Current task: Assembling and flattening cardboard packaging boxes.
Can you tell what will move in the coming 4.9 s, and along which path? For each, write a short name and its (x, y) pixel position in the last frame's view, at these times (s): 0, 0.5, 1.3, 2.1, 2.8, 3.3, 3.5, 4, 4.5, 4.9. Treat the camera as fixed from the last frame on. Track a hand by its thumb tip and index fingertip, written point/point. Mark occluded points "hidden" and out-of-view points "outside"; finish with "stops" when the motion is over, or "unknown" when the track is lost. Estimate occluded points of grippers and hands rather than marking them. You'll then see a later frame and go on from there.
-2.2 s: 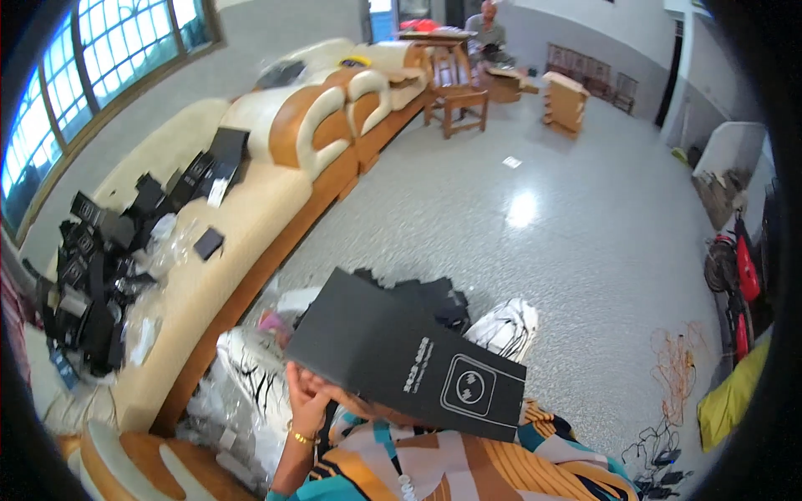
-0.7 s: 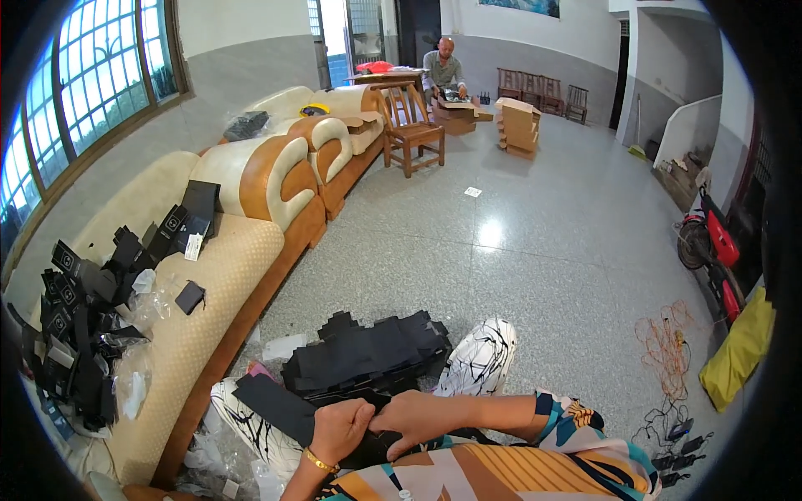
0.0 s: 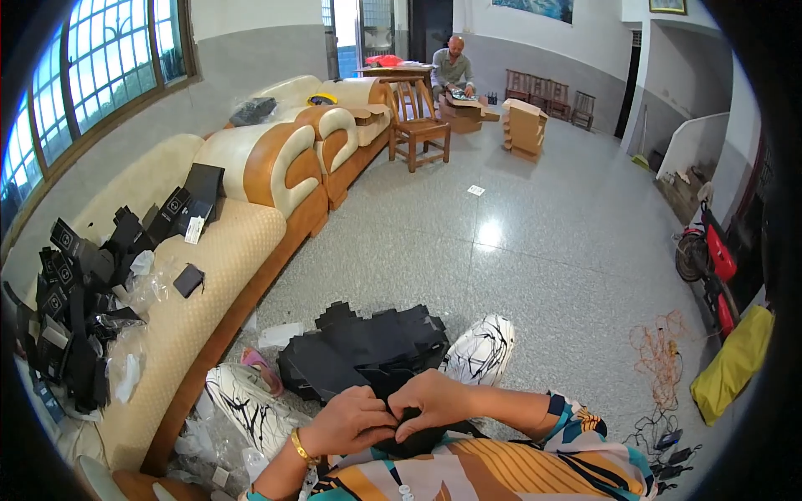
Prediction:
black cardboard box with long flaps: (401, 420) (356, 371) (374, 384) (343, 442) (343, 443) stops
left hand: (390, 433)/(390, 425) (358, 369)/(349, 365) (378, 434)/(373, 421) (366, 424)/(355, 422) (363, 423)/(349, 422) stops
right hand: (399, 438)/(402, 415) (384, 369)/(376, 329) (404, 421)/(387, 372) (371, 429)/(349, 390) stops

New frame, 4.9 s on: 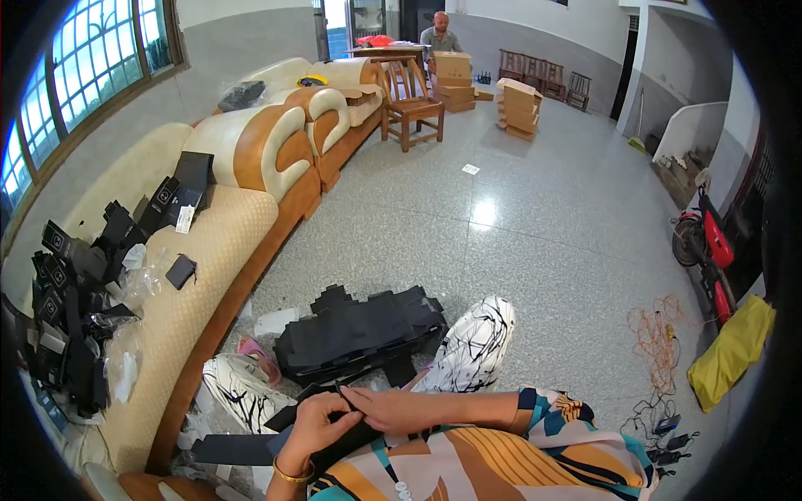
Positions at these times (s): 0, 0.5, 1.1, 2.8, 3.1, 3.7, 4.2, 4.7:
right hand: (369, 421)/(345, 386) (371, 423)/(333, 385) (372, 419)/(340, 386) (377, 421)/(359, 408) stops

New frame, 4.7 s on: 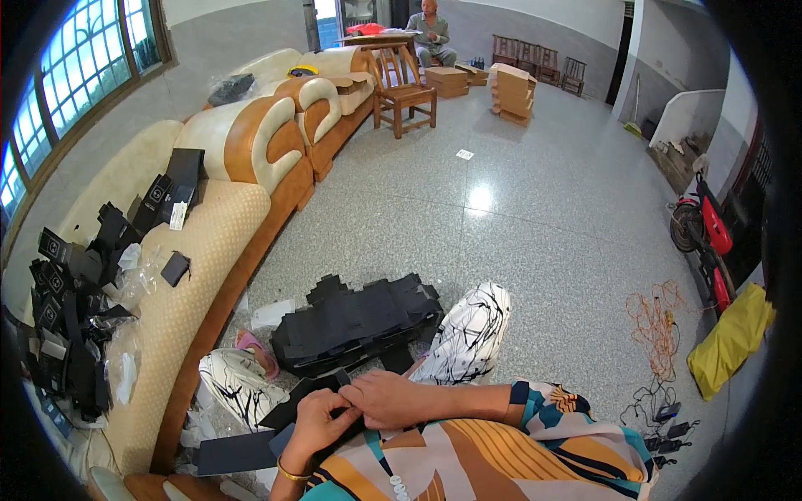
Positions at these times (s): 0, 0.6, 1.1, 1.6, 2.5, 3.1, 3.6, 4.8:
black cardboard box with long flaps: (336, 428) (325, 428) (322, 440) (330, 433) (359, 396) (378, 397) (380, 376) (374, 376)
left hand: (360, 410)/(349, 408) (352, 404)/(341, 397) (342, 413)/(333, 409) (349, 411)/(342, 409) (388, 438)/(372, 442) (385, 376)/(376, 381) (415, 425)/(405, 401) (400, 417)/(399, 404)
right hand: (367, 413)/(352, 397) (361, 400)/(343, 385) (353, 404)/(334, 387) (358, 405)/(344, 392) (390, 465)/(402, 432) (379, 404)/(383, 386) (415, 418)/(413, 401) (402, 431)/(402, 404)

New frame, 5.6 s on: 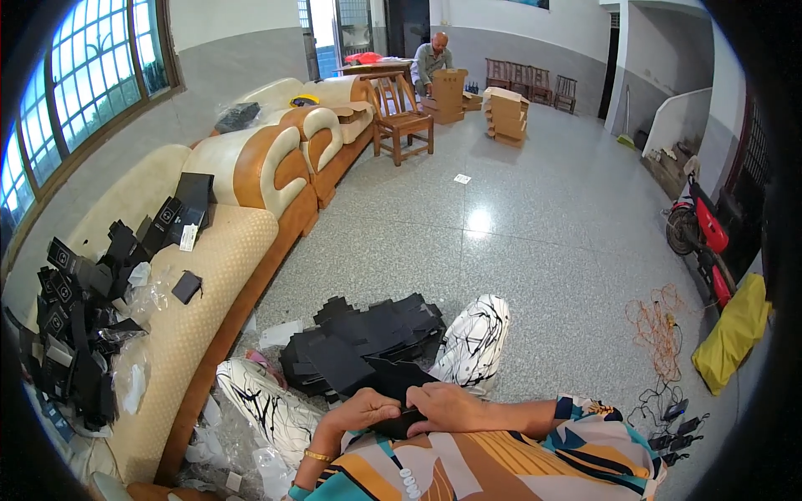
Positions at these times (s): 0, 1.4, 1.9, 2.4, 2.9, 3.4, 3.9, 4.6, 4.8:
black cardboard box with long flaps: (391, 386) (402, 390) (414, 382) (386, 400) (341, 416) (332, 343) (344, 306) (362, 352) (361, 351)
left hand: (400, 412)/(383, 416) (332, 407)/(330, 403) (320, 394)/(312, 391) (240, 415)/(240, 413) (200, 437)/(206, 436) (189, 344)/(189, 363) (250, 304)/(245, 323) (290, 358)/(282, 368) (292, 366)/(280, 358)
right hand: (411, 434)/(417, 404) (472, 376)/(476, 363) (534, 289)/(540, 332) (532, 285)/(523, 310) (439, 350)/(433, 354) (454, 301)/(446, 302) (439, 275)/(441, 275) (444, 327)/(449, 320) (437, 325)/(439, 308)

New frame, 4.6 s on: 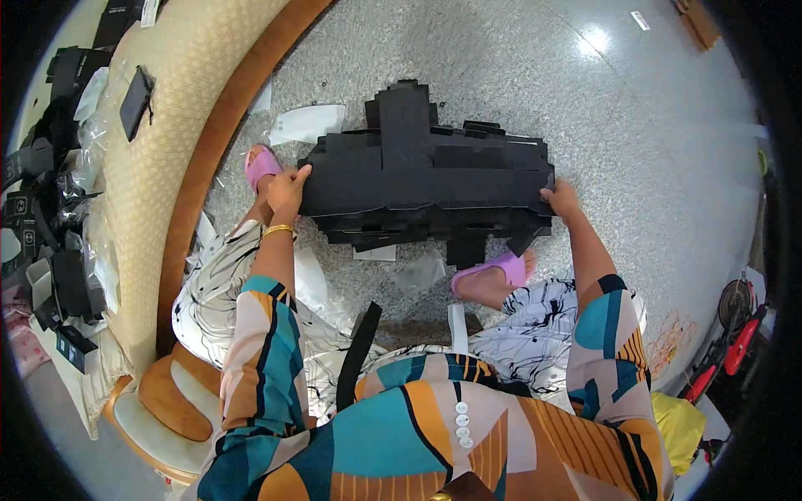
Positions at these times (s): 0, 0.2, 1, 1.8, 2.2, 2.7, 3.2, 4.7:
left hand: (310, 168)/(297, 178) (312, 179)/(296, 165) (415, 219)/(411, 175) (414, 226)/(410, 174) unknown
right hand: (543, 192)/(552, 185) (540, 192)/(554, 171) (516, 186)/(531, 195) (482, 211)/(523, 191) (484, 202)/(526, 192) (477, 163)/(514, 164) (442, 172)/(469, 152) (465, 194)/(489, 175)

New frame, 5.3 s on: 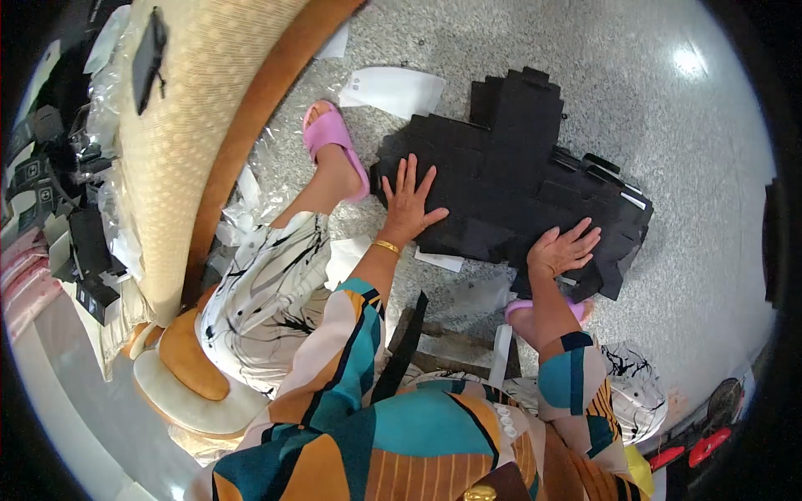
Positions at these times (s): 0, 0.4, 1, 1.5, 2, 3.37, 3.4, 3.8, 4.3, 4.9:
black cardboard box with long flaps: (511, 200) (504, 191) (485, 217) stops
white paper and clear plastic wrapping: hidden (136, 236) (136, 236) (128, 212) (203, 266) hidden hidden hidden hidden hidden
open black cardboard packaging: hidden (96, 245) (96, 245) (96, 245) (96, 245) (105, 206) (103, 204) (104, 220) hidden hidden
small black printed box: hidden (67, 253) (67, 253) (67, 253) (67, 253) (67, 253) (67, 253) (67, 253) (67, 253) (280, 280)
left hand: (444, 211)/(434, 167) (437, 182)/(409, 136) (135, 200)/(117, 198) (155, 204)/(123, 194) (201, 282)/(190, 252) (137, 225)/(132, 227) (139, 222)/(134, 224) (140, 208)/(133, 206) (277, 307)/(269, 307) (288, 286)/(293, 269)
right hand: (556, 226)/(589, 218) (563, 216)/(591, 204) (588, 232)/(598, 209) (566, 275)/(566, 266) (541, 250)/(539, 243) (525, 309)/(545, 288) (523, 309)/(544, 289) (525, 298)/(534, 285) (535, 296)/(535, 286) (525, 316)/(524, 304)

